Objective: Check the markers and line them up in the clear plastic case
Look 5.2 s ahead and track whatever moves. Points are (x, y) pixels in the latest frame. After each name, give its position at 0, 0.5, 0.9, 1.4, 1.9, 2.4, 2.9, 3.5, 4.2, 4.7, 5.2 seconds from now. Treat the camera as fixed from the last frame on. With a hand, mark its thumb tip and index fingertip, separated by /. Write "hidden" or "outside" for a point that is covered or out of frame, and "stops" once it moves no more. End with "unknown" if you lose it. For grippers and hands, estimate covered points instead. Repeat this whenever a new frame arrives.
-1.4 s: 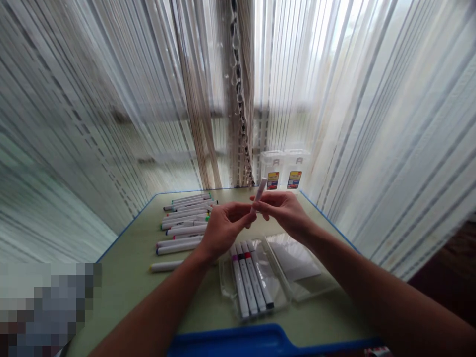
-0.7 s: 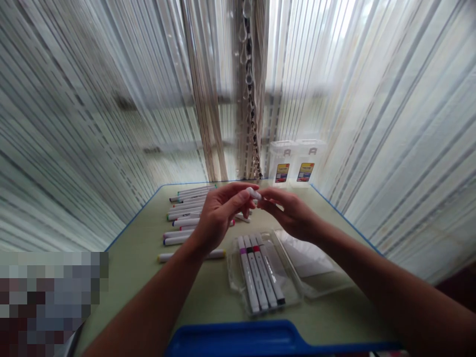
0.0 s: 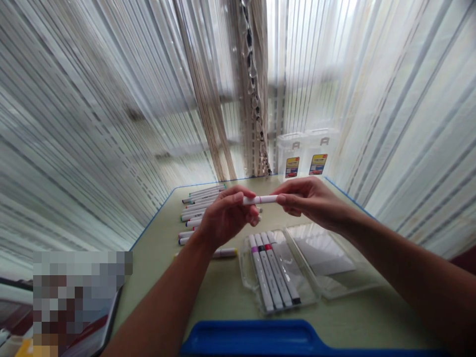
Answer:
white marker with a thin pink ring: (270, 198) (274, 198) (276, 197) (275, 196) (274, 195) (274, 195) (273, 197) (272, 200) (271, 201) (262, 194) (259, 188)
left hand: (244, 196)/(249, 198) (252, 205)/(253, 198) (251, 204)/(254, 193) (250, 198)/(253, 195) (252, 202)/(254, 192) (257, 195)/(258, 194) (262, 202)/(257, 202) (264, 206)/(261, 199) (269, 204)/(265, 204) (252, 190)/(251, 192) (245, 186)/(245, 189)
right hand: (275, 201)/(271, 202) (277, 198)/(275, 202) (279, 198)/(276, 200) (275, 197)/(274, 200) (275, 197)/(274, 198) (272, 198)/(273, 198) (270, 201)/(272, 201) (268, 205)/(270, 203) (266, 205)/(270, 205) (273, 195)/(270, 194) (281, 187)/(271, 183)

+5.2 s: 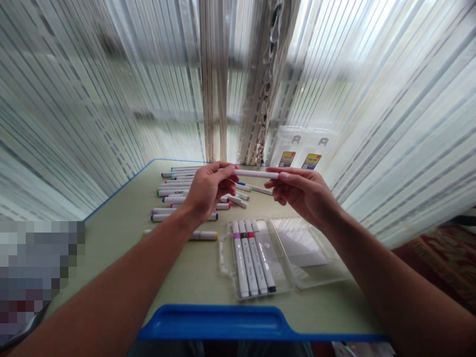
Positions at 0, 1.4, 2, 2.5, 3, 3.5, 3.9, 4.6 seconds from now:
white marker with a thin pink ring: (254, 174) (267, 170) (259, 177) (261, 189) (261, 184) (256, 176) (259, 175) (269, 170)
left hand: (240, 169)/(239, 172) (247, 174)/(251, 170) (252, 180)/(248, 180) (264, 194)/(256, 192) (256, 184)/(255, 183) (249, 176)/(248, 176) (246, 173)/(248, 175) (249, 174)/(256, 166)
right hand: (278, 176)/(267, 171) (289, 168)/(285, 164) (276, 176)/(278, 175) (260, 194)/(271, 191) (262, 188)/(266, 189) (275, 175)/(270, 174) (282, 170)/(273, 171) (286, 168)/(281, 166)

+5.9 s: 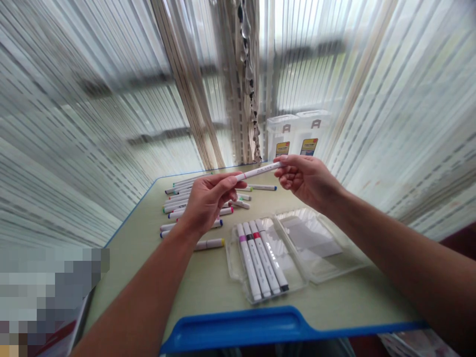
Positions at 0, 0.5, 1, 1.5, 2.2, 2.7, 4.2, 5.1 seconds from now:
white marker with a thin pink ring: (259, 171) (254, 176) (258, 189) (256, 189) (248, 179) (248, 174) (255, 176) (258, 189)
left hand: (241, 179)/(244, 176) (243, 181)/(242, 182) (255, 191)/(251, 192) (254, 186)/(256, 190) (235, 175)/(238, 178) (231, 174)/(234, 176) (244, 181)/(246, 180) (260, 193)/(258, 192)
right hand: (278, 159)/(275, 162) (271, 166)/(269, 170) (255, 193)/(258, 190) (255, 193)/(258, 192) (264, 179)/(260, 178) (271, 172)/(262, 168) (277, 166)/(271, 168) (255, 195)/(258, 190)

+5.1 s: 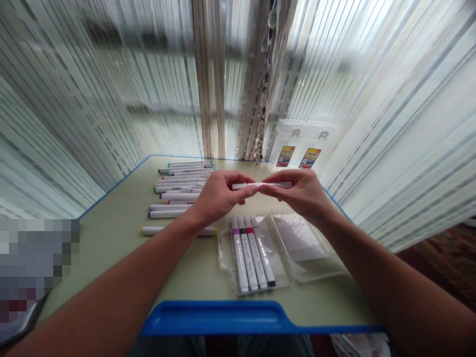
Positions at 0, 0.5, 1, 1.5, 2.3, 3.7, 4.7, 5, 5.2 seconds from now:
white marker with a thin pink ring: (261, 185) (260, 176) (259, 172) (259, 169) (270, 163) (262, 170) (263, 186) (262, 184) (258, 179)
left hand: (264, 190)/(260, 189) (253, 175)/(252, 176) (248, 170)/(246, 173) (243, 166)/(247, 170) (248, 169)/(253, 160) (249, 172)/(247, 174) (262, 187)/(263, 185) (256, 182)/(258, 182) (249, 176)/(253, 175)
right hand: (257, 191)/(260, 186) (265, 179)/(262, 175) (278, 169)/(269, 167) (285, 163)/(272, 162) (291, 160)/(284, 160) (283, 164)/(275, 165) (257, 190)/(261, 187) (258, 187)/(261, 185) (260, 183)/(262, 184)

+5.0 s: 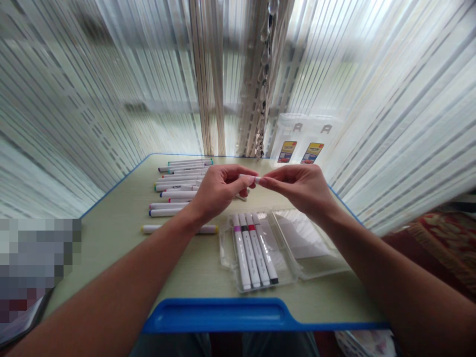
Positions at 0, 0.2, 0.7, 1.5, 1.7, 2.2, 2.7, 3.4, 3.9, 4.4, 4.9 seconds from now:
white marker with a thin pink ring: (263, 180) (259, 176) (255, 169) (257, 165) (260, 163) (263, 161) (264, 164) (259, 171) (261, 181) (260, 176) (255, 172)
left hand: (257, 178)/(259, 179) (250, 172)/(253, 172) (236, 164)/(240, 165) (237, 161)/(240, 162) (239, 159)/(244, 161) (236, 160)/(249, 158) (245, 165)/(250, 162) (253, 173)/(248, 172) (263, 184)/(254, 182) (253, 175)/(251, 173) (244, 170)/(243, 169)
right hand: (259, 183)/(262, 181) (260, 179)/(263, 180) (272, 169)/(264, 168) (280, 169)/(271, 160) (284, 164)/(274, 158) (288, 163)/(279, 158) (289, 162)/(280, 159) (270, 172)/(268, 168) (257, 185)/(265, 184) (261, 182)/(262, 179) (263, 180)/(262, 173)

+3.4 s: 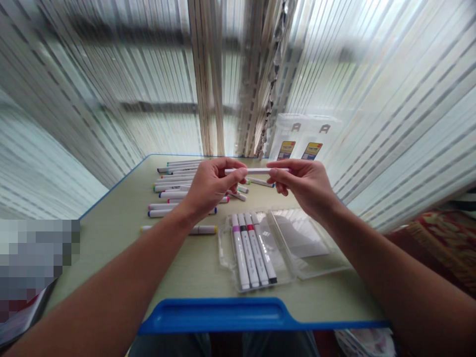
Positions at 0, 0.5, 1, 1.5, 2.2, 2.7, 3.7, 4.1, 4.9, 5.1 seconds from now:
white marker with a thin pink ring: (257, 171) (260, 181) (259, 175) (254, 172) (253, 169) (255, 167) (260, 167) (264, 168) (258, 173) (259, 176)
left hand: (252, 173)/(247, 172) (262, 184)/(252, 182) (252, 175)/(250, 173) (243, 170)/(241, 169) (239, 165)/(241, 169) (233, 160)/(244, 165) (236, 170)/(253, 166) (240, 171)/(255, 167) (252, 175)/(252, 175) (252, 177)/(252, 177)
right hand: (269, 172)/(267, 168) (255, 185)/(264, 184) (260, 182)/(261, 179) (262, 180)/(260, 173) (275, 165)/(267, 167) (281, 162)/(270, 164) (282, 162)/(275, 165) (286, 159)/(277, 163) (273, 166)/(271, 172) (263, 177)/(264, 176)

